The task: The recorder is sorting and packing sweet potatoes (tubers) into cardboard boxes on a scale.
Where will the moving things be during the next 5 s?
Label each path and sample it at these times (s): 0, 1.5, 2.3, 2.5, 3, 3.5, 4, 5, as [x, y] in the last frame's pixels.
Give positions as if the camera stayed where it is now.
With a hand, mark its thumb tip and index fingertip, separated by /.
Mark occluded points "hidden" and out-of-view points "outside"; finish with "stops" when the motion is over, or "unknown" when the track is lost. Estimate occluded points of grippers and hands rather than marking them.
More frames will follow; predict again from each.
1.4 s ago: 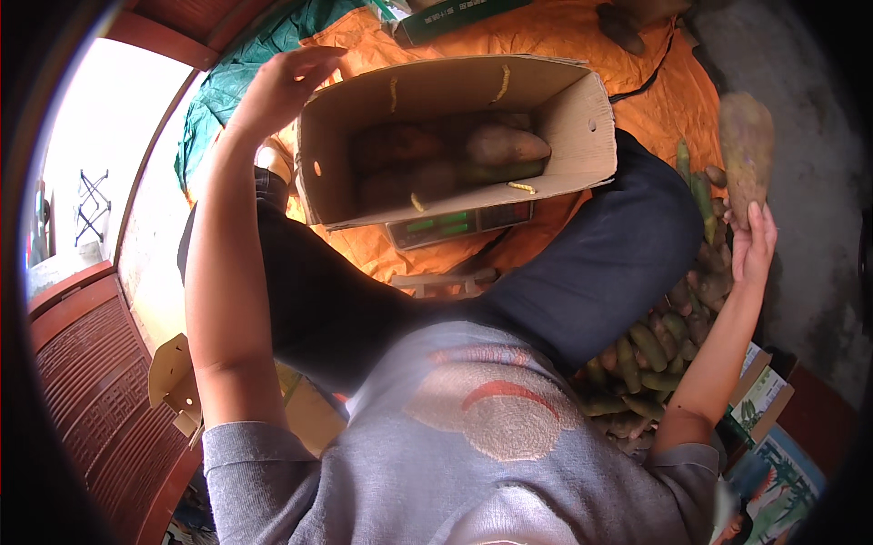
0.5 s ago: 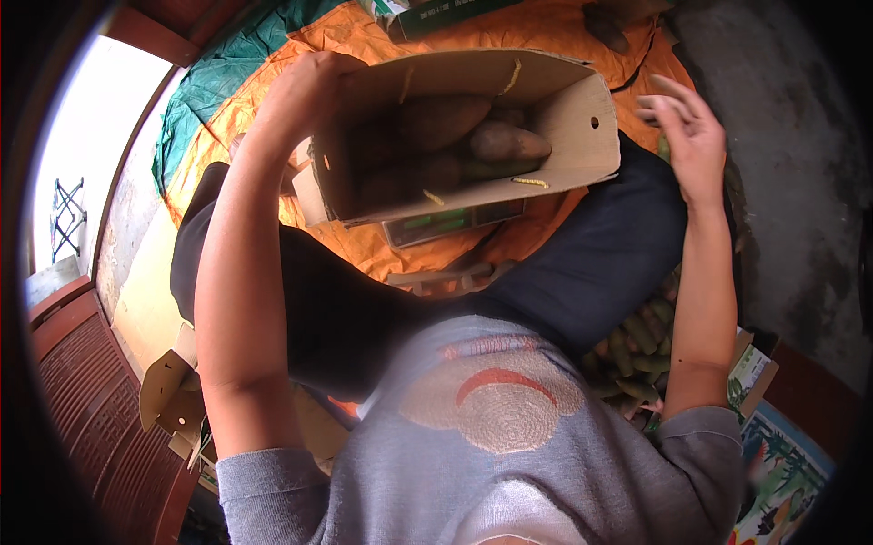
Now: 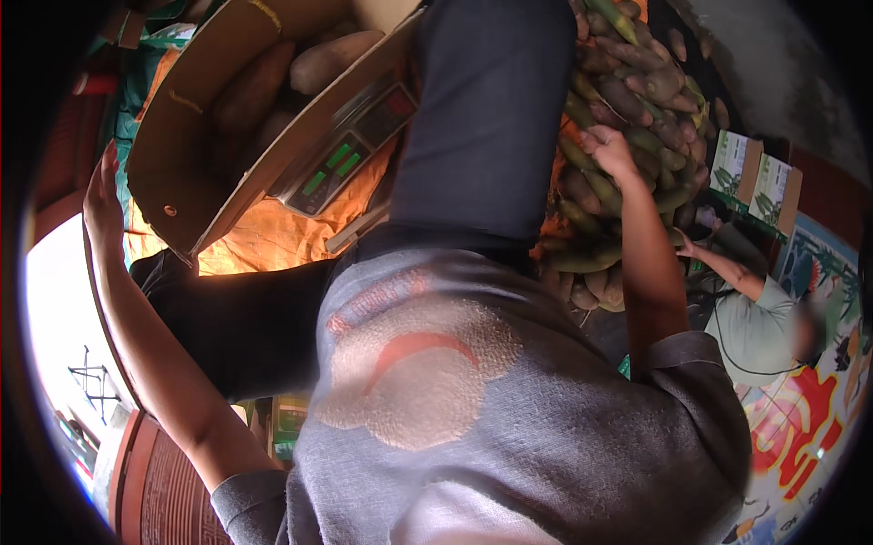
oblong greyish-brown sweet potato: hidden outside [320, 93] stops
cardboard box with yellow rope handles: [266, 109] [271, 96] [266, 102] [272, 97] [272, 112] [261, 99] [241, 107] [118, 430]
left hand: [105, 161]/[110, 146] [134, 136]/[135, 118] [141, 154]/[144, 129] [142, 152]/[144, 126] [129, 158]/[126, 135] [119, 153]/[114, 138] [160, 134]/[158, 133] [120, 408]/[121, 410]
right hand: [580, 130]/[583, 129] outside [243, 15]/outside outside [592, 57]/[594, 56] outside [388, 61]/[385, 56] [165, 342]/[168, 338]

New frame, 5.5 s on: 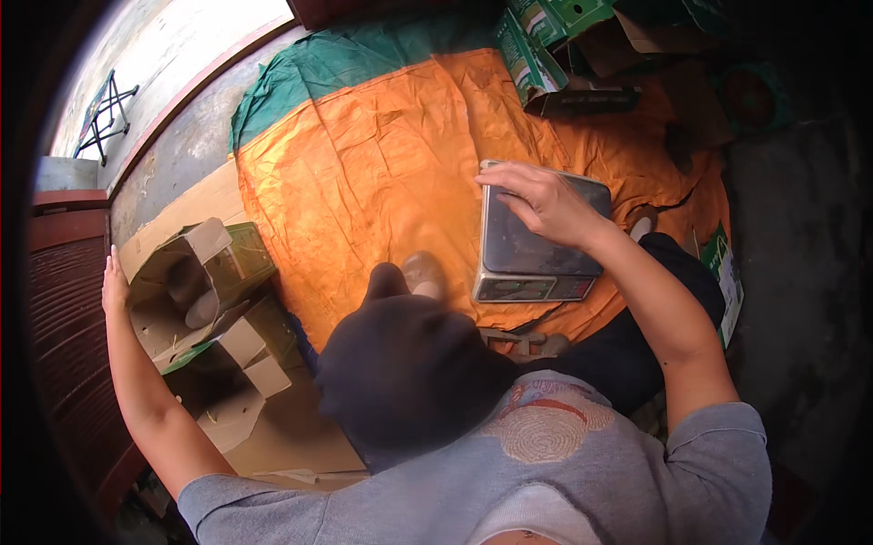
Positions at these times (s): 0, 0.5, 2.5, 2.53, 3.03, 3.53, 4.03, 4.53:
green and white carton with long flaps: [720, 283] [749, 303] [731, 301] [724, 296] [684, 284] [598, 245] [598, 241] [637, 261]
left hand: [116, 279]/[113, 242] [369, 107]/[388, 79] [623, 146]/[605, 136] [616, 149]/[598, 138] [617, 173]/[605, 151] [559, 117]/[564, 109] [575, 129]/[559, 104] [601, 159]/[586, 133]
right hand: [503, 196]/[483, 179] [747, 335]/[757, 326] [780, 242]/[771, 235] [772, 238]/[763, 231] [732, 237]/[727, 230] [718, 339]/[718, 331] [632, 373]/[633, 365] [599, 391]/[602, 377]

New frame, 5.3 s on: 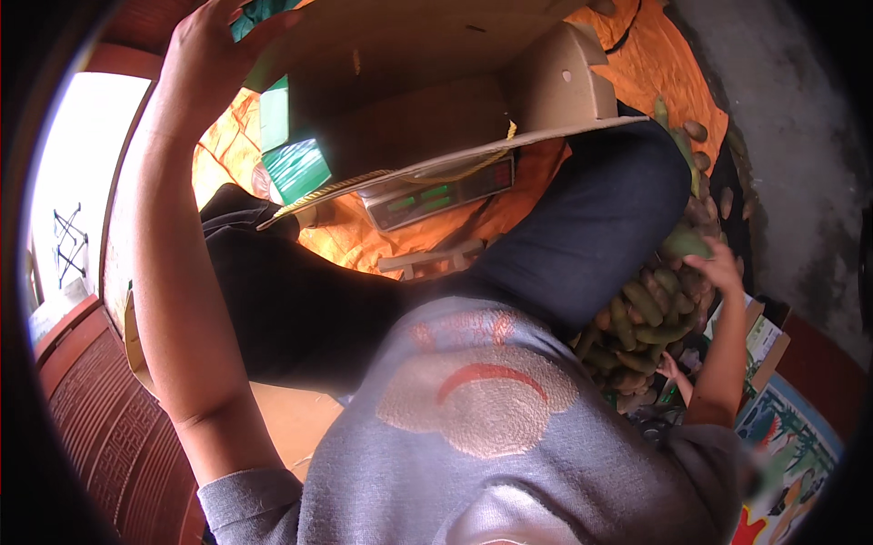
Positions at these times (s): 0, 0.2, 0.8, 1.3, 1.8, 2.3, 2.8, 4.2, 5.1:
green and white carton with long flaps: [436, 102] [410, 97] [375, 97] [373, 96] [410, 102] [461, 96] [460, 88] [460, 78] [434, 109]
long green tuber: [685, 245] [752, 138] hidden hidden hidden hidden hidden hidden hidden
left hand: [282, 18]/outside [291, 32]/outside [273, 60]/[296, 35] [268, 61]/[288, 39] [300, 39]/[308, 18] [294, 34]/[308, 2] [298, 48]/[304, 15] [305, 46]/[318, 11] [274, 42]/[274, 12]
right hand: [687, 257]/[694, 236] [773, 195]/[783, 160] [412, 122]/[409, 94] [405, 133]/[381, 115] [753, 95]/[761, 78] [643, 211]/[658, 197] [634, 198]/[643, 179] [630, 30]/[632, 25] [581, 263]/[591, 251]

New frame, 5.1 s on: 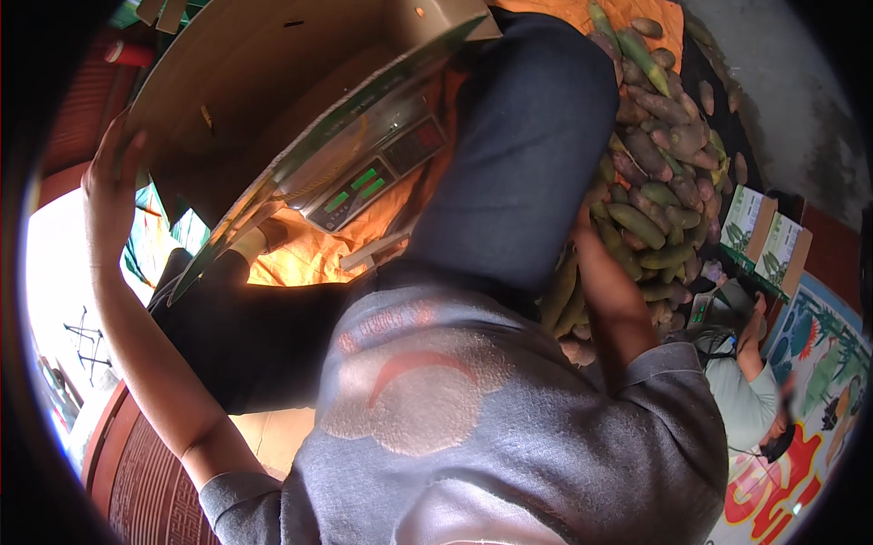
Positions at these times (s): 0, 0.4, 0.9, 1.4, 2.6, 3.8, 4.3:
green and white carton with long flaps: [300, 109] [276, 126] [298, 131] [281, 115] [183, 158] [273, 133] [288, 116]
left hand: [133, 140]/[127, 114] [116, 144]/[112, 119] [128, 137]/[125, 113] [126, 124]/[127, 99] [130, 136]/[136, 125] [107, 136]/[111, 114] [108, 131]/[120, 116]
right hand: [558, 200]/[566, 184] [539, 234]/[553, 212] [552, 264]/[576, 255] [569, 237]/[596, 215] [308, 105]/[277, 113] [588, 228]/[594, 210] [586, 262]/[596, 237]

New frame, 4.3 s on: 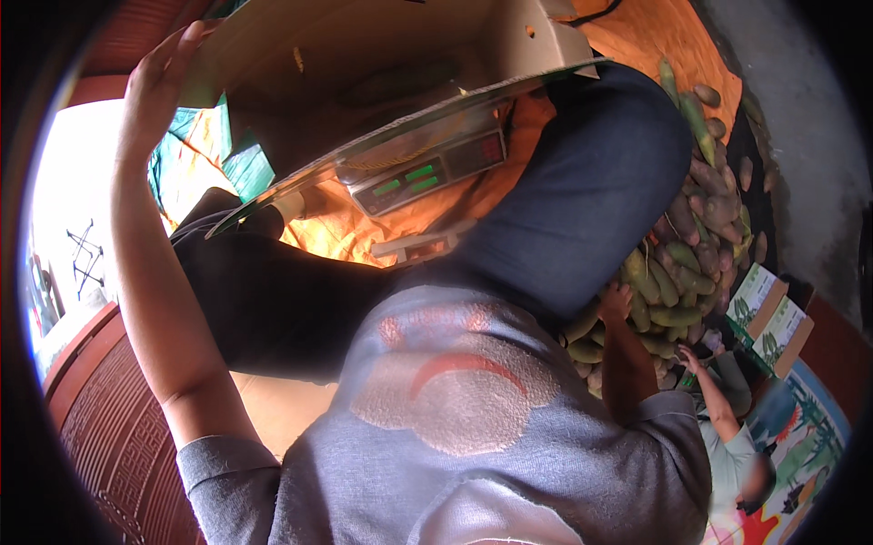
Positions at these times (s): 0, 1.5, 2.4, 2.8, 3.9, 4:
green and white carton with long flaps: [389, 89] [289, 87] [358, 82] [375, 82] [374, 65] [354, 71]
green tuber: [633, 270] [388, 100] hidden hidden [391, 107] [391, 107]
left hand: [198, 31]/[213, 24] [221, 43]/[250, 2] unknown
right hand: [603, 307]/[617, 286] [421, 100]/[405, 74] [677, 209]/[679, 195] [636, 269]/[656, 254] [610, 294]/[619, 279] [617, 327]/[625, 311]

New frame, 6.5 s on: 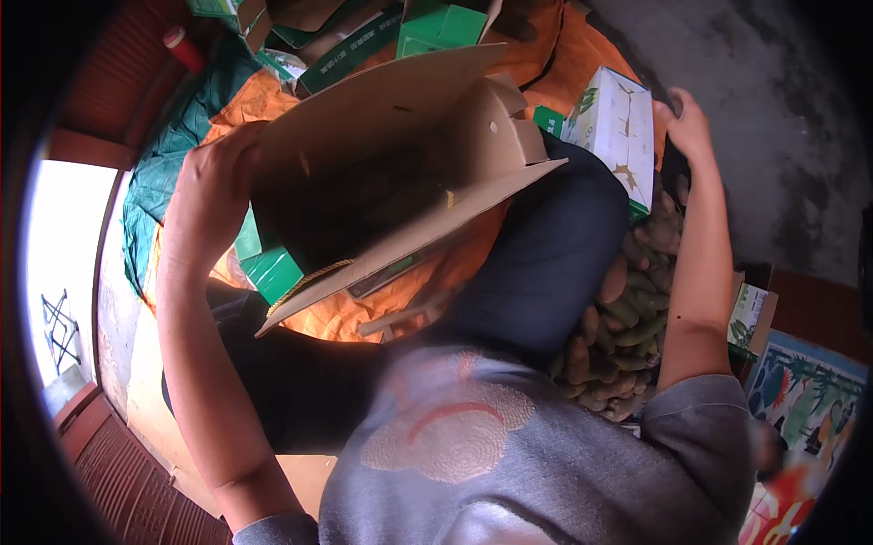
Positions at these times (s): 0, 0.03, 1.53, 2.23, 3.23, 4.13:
green and white carton with long flaps: [389, 184] [389, 185] [397, 172] [447, 162] stops
green and white printed carton: [610, 140] [610, 140] [629, 123] [667, 118] [583, 37] [567, 127]
left hand: [248, 155]/[258, 132] [249, 156]/[259, 134] [255, 150]/[267, 107] [656, 173]/[697, 149] [563, 29]/[575, 24] [267, 104]/[268, 77]
right hand: [645, 90]/[657, 73] [643, 109]/[659, 89] [679, 181]/[667, 161] [668, 153]/[654, 132] [589, 105]/[585, 100] [537, 302]/[536, 292]

